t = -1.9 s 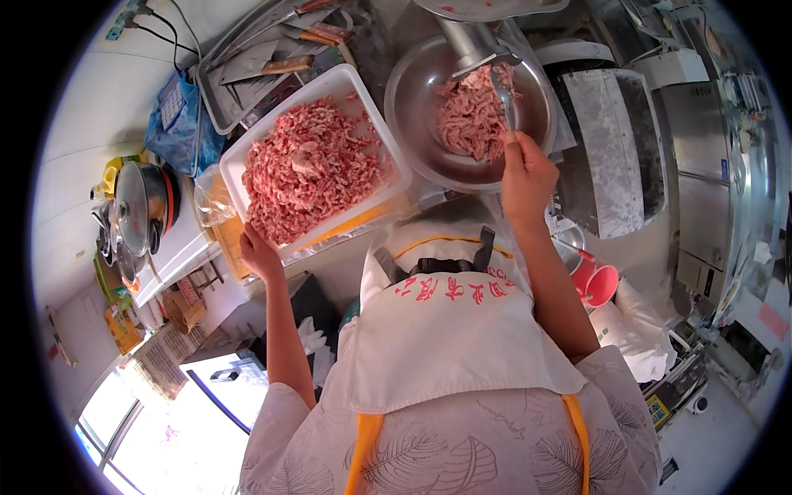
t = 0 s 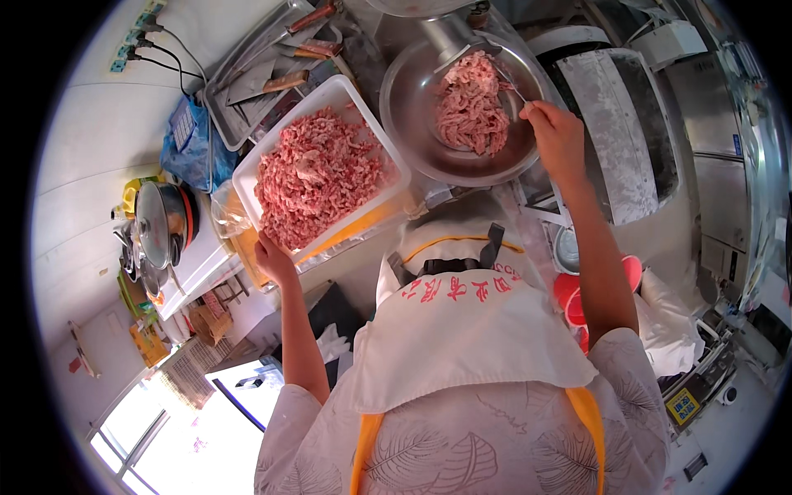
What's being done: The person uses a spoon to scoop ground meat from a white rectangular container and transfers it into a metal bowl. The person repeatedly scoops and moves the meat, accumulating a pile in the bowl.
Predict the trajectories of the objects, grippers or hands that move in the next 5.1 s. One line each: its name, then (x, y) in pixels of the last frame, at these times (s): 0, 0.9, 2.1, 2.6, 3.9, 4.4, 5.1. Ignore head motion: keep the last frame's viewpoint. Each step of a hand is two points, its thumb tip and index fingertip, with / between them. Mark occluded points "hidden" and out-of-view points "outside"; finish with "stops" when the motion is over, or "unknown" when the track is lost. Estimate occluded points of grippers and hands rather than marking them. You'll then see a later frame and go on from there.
metal spoon: (510, 84) (481, 115) (509, 103) (500, 92) (504, 122) (496, 125) (474, 123)
right hand: (531, 111)/(529, 113) (493, 125)/(486, 132) (525, 132)/(512, 141) (514, 117)/(507, 128) (513, 141)/(518, 148) (512, 145)/(514, 148) (490, 139)/(495, 140)

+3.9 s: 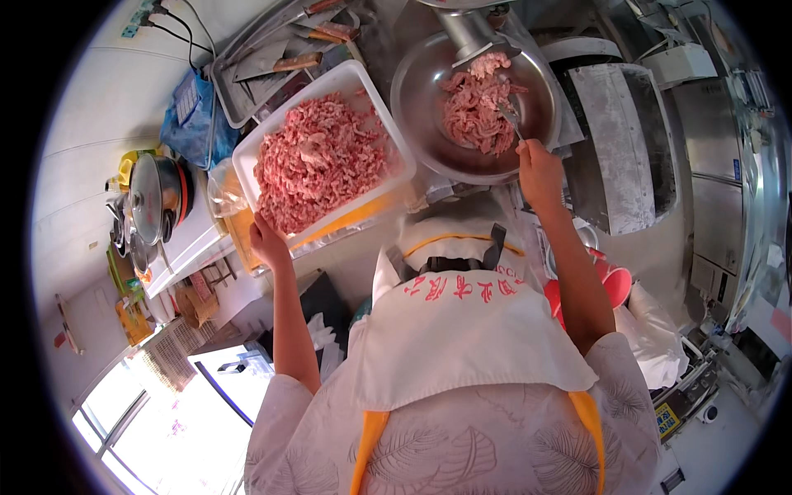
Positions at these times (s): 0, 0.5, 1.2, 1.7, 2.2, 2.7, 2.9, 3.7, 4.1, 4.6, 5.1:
metal spoon: (512, 123) (505, 125) (483, 121) (480, 110) (519, 107) (518, 92) (511, 89) (511, 100) (506, 121) (491, 93) (511, 105)
right hand: (520, 142)/(524, 150) (519, 146)/(520, 150) (498, 138)/(502, 140) (492, 121)/(496, 122) (540, 134)/(527, 144) (530, 113)/(518, 119) (523, 118)/(520, 121) (517, 127)/(519, 127) (514, 137)/(516, 138) (500, 108)/(503, 106) (524, 135)/(516, 149)

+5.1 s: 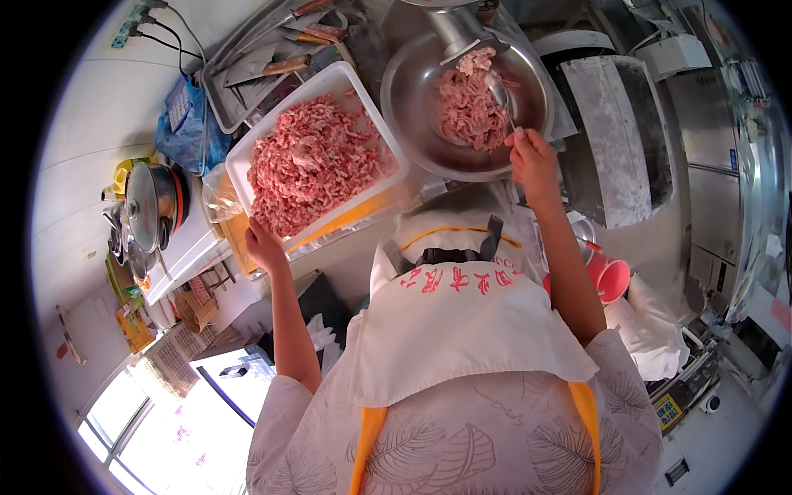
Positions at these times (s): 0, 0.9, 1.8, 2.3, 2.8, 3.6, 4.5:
metal spoon: (504, 101) (482, 93) (489, 88) (464, 105) (488, 124) (495, 115) (510, 89)
right hand: (517, 131)/(509, 146) (489, 122)/(487, 133) (504, 116)/(511, 123) (492, 108)/(500, 107) (507, 137)/(515, 144) (507, 138)/(514, 146) (529, 115)/(515, 122)

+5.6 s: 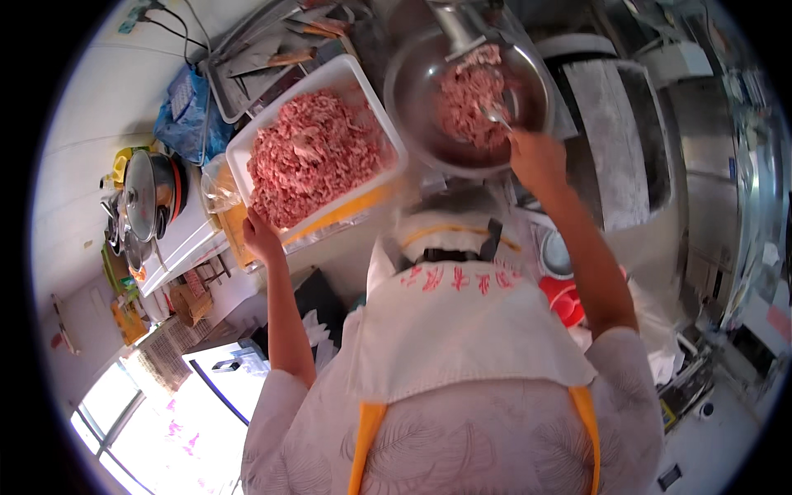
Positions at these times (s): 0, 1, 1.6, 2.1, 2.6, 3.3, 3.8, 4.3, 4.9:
metal spoon: (499, 119) (515, 110) (509, 78) (507, 80) (490, 82) (485, 88) (512, 99) (508, 80) (513, 77)
right hand: (515, 142)/(520, 143) (535, 135)/(526, 141) (528, 102)/(515, 108) (520, 109)/(517, 104) (512, 118)/(511, 108) (490, 103)/(497, 98) (530, 126)/(523, 139) (532, 101)/(526, 114) (530, 104)/(535, 113)

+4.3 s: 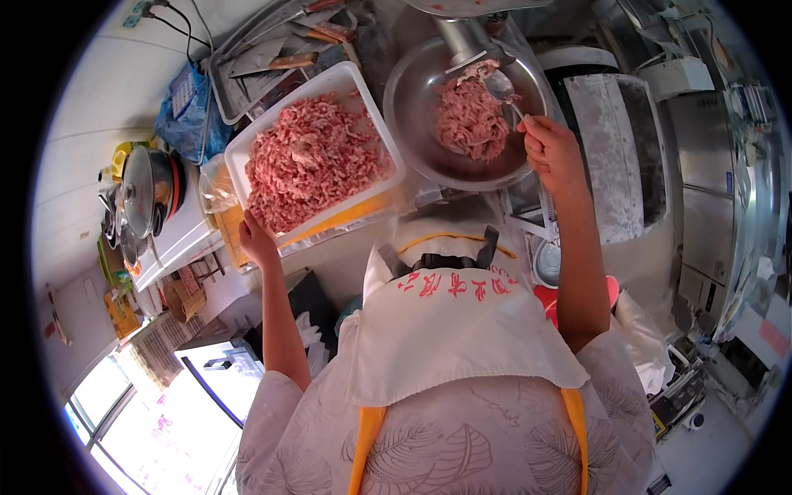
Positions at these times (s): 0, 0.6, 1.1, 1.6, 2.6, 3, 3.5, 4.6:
metal spoon: (506, 95) (511, 93) (489, 100) (483, 91) (525, 82) (493, 95) (494, 125) (481, 101)
right hand: (529, 118)/(522, 130) (526, 121)/(532, 130) (506, 135)/(510, 133) (510, 124)/(499, 107) (542, 109)/(547, 103) (503, 112)/(508, 114) (499, 145)/(505, 147) (502, 128)/(494, 142)

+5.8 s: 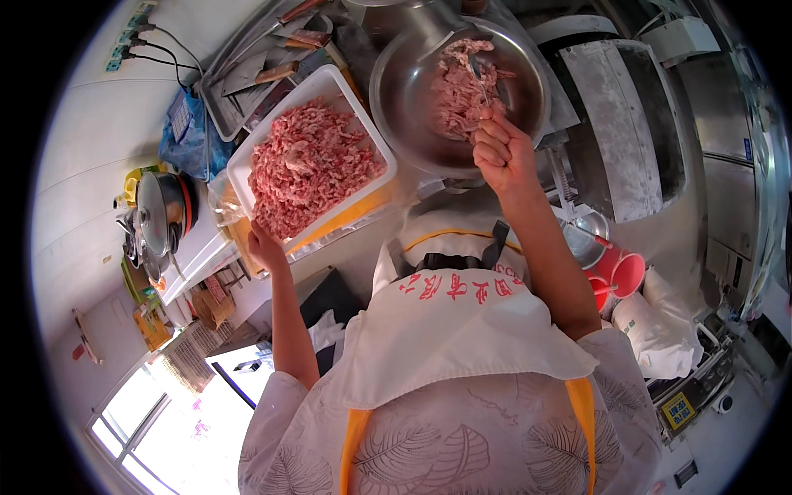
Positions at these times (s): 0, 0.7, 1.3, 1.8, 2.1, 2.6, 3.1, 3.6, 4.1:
metal spoon: (484, 84) (473, 73) (466, 108) (349, 140) (365, 154) (378, 152) (349, 149) outside outside
spoonful of ground meat: hidden hidden hidden hidden hidden (364, 169) (325, 163) outside outside
right hand: (499, 110)/(491, 113) (482, 97)/(486, 93) (491, 134)/(488, 146) (368, 131)/(368, 133) (378, 148)/(383, 143) (385, 140)/(394, 139) (365, 134)/(379, 145) outside outside

